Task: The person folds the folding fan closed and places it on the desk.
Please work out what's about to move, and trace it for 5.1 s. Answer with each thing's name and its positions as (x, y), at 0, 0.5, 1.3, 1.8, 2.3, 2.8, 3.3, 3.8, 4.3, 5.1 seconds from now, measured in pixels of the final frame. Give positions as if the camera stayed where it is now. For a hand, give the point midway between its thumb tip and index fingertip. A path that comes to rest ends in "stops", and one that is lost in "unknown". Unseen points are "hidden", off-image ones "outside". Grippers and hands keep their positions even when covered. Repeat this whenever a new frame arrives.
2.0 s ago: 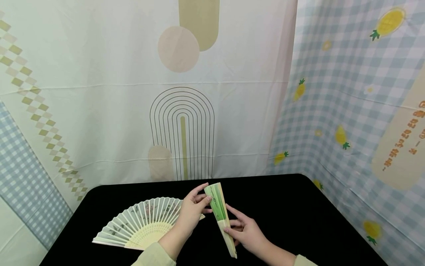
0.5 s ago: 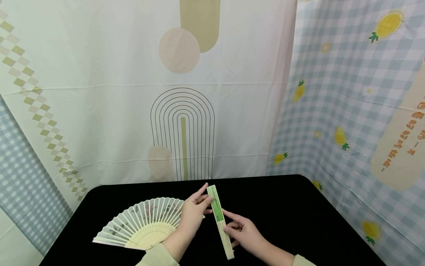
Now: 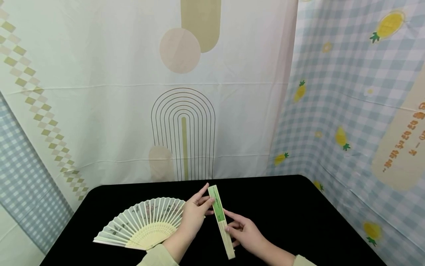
green bamboo folding fan: (222, 221) (222, 219) (225, 219) (228, 219) (232, 218) (233, 220) (235, 222) stops
left hand: (213, 190) (210, 189) (215, 189) (219, 190) (221, 192) (224, 199) (226, 202) (226, 205) stops
right hand: (225, 218) (226, 220) (231, 224) (233, 222) (235, 220) (238, 222) (239, 222) (239, 223) (239, 225) (239, 227)

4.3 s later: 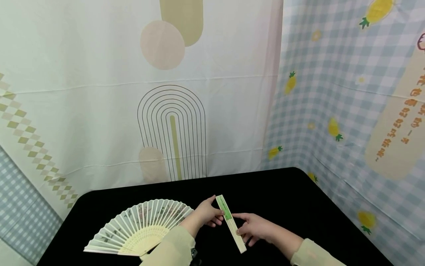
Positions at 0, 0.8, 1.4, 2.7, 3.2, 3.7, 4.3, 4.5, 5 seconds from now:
left hand: (221, 203) (221, 204) (221, 204) (221, 204) (218, 207) (209, 210) (198, 209) (193, 208) (185, 209)
right hand: (235, 223) (235, 225) (235, 226) (236, 216) (232, 216) (226, 215) (218, 213) (216, 213) (210, 211)

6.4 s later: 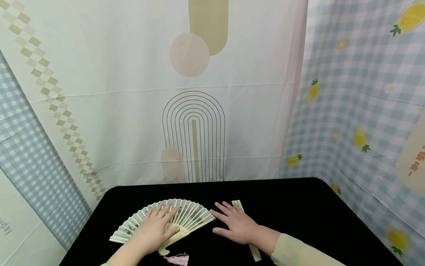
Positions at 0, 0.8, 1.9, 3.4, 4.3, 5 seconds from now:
left hand: (181, 216) (168, 218) (141, 224) unknown
right hand: (214, 219) (213, 216) (209, 213) (206, 213) (204, 209) (204, 206)

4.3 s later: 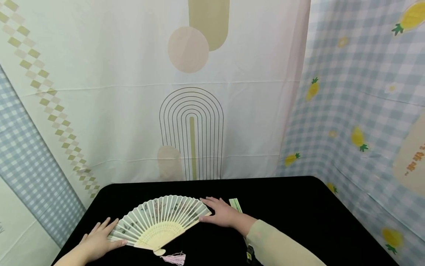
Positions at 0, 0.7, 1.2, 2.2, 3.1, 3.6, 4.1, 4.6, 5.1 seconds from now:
white floral folding fan with pink tassel: (159, 222) (159, 220) (160, 219) (159, 218) (159, 218) (160, 216) (163, 213) (167, 210) (174, 209)
right hand: (201, 208) (201, 205) (200, 204) (201, 203) (201, 203) (204, 202) (207, 200) (213, 198) (219, 197)

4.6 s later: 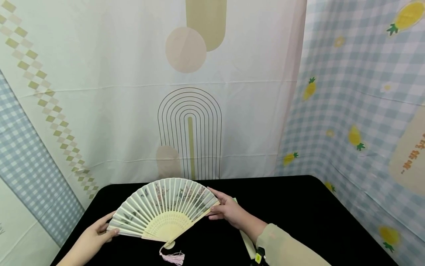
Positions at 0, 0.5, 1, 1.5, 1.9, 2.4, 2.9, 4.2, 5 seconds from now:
white floral folding fan with pink tassel: (165, 210) (172, 209) (179, 206) (185, 203) (188, 203) (190, 204) stops
left hand: (120, 220) (125, 215) (132, 211) (138, 209) (141, 208) (144, 207) (146, 203) (148, 197) (149, 198)
right hand: (211, 197) (217, 197) (225, 196) (232, 196) (235, 196) stops

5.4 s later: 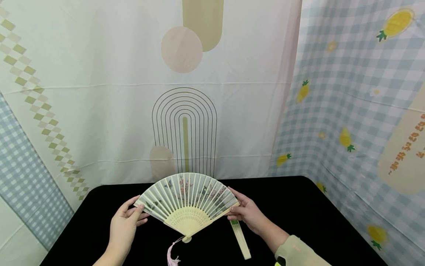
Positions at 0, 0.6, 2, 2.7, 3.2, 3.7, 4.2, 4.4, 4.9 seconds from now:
white floral folding fan with pink tassel: (187, 205) (187, 206) (188, 207) (189, 202) (191, 201) (193, 198) (194, 198) (194, 197) (197, 200)
right hand: (230, 197) (230, 197) (232, 198) (233, 195) (236, 190) (237, 187) stops

